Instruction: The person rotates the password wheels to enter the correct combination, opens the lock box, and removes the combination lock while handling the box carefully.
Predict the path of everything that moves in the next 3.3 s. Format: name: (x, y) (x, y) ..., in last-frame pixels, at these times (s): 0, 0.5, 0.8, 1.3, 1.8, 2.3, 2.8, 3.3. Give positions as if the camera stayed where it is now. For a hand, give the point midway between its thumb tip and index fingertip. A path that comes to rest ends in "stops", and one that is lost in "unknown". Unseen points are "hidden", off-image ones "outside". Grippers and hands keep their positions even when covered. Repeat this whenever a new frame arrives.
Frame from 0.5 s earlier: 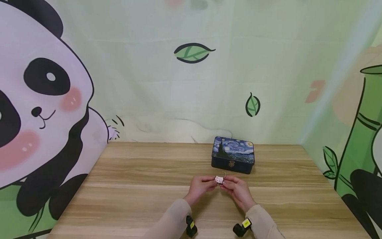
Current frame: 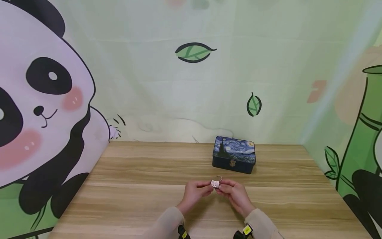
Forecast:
small silver combination padlock: (215, 184) (211, 189) (210, 194) (207, 203) (204, 216) (200, 228) (198, 234) (199, 237)
left hand: (209, 180) (206, 185) (204, 189) (201, 198) (199, 211) (194, 223) (189, 231) (189, 232)
right hand: (215, 179) (211, 184) (210, 188) (206, 196) (204, 207) (200, 219) (200, 226) (201, 229)

